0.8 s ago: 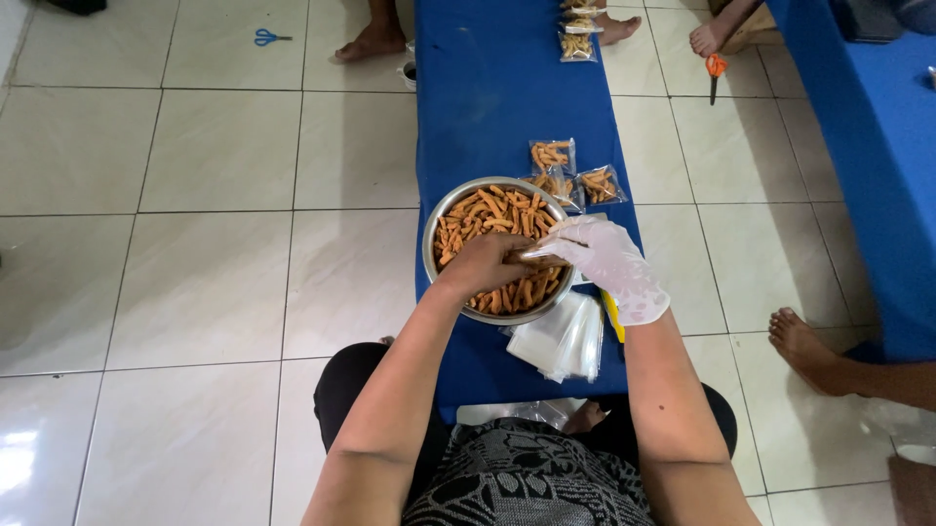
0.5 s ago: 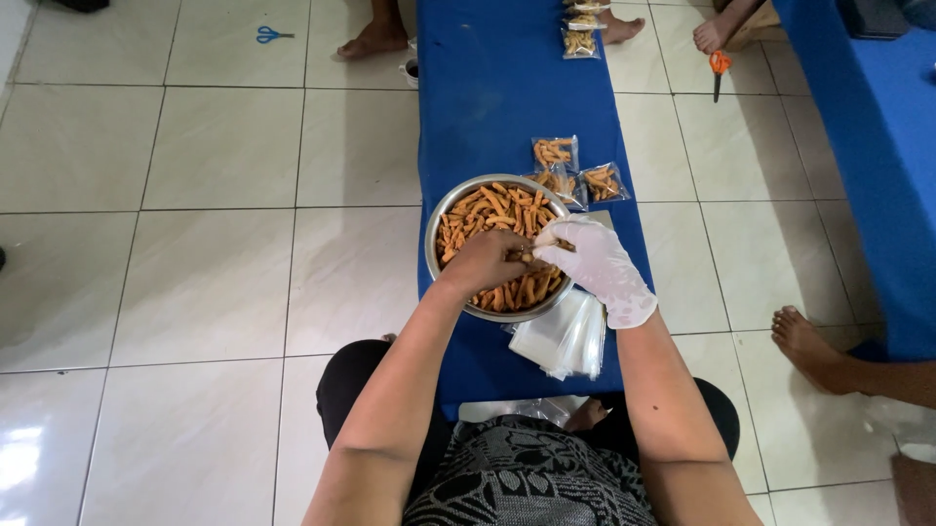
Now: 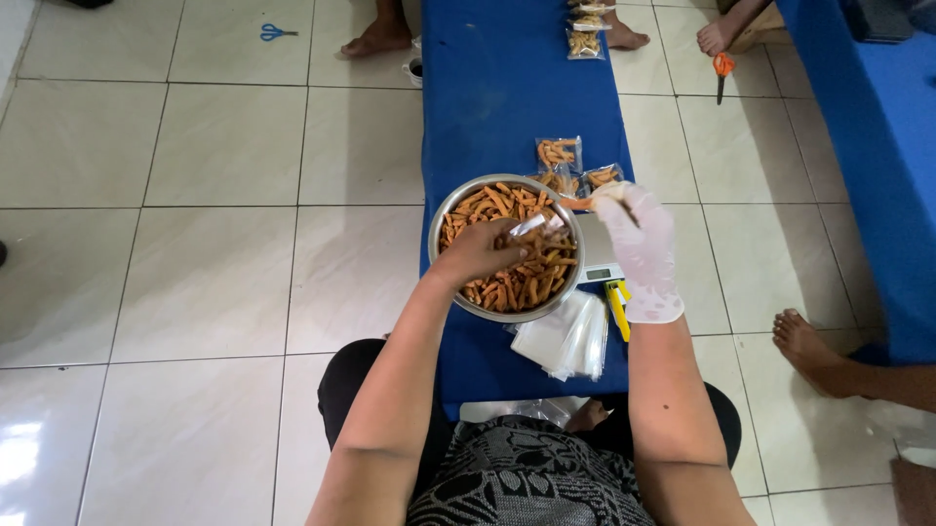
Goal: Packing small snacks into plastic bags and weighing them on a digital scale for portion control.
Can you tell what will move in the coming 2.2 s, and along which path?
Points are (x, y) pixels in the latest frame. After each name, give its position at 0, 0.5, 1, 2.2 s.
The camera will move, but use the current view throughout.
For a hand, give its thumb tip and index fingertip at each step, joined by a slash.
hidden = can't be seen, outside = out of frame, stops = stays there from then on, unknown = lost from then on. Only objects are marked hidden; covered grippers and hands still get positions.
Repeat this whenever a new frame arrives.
clear plastic bag of snack sticks: (532, 235) (537, 221) (612, 202) (594, 233)
left hand: (519, 256)/(517, 230) (530, 246)/(536, 230) (508, 204)/(507, 185) (491, 195)/(496, 181)
right hand: (597, 200)/(598, 199) (558, 213)/(552, 197) (642, 181)/(638, 179) (643, 203)/(651, 202)

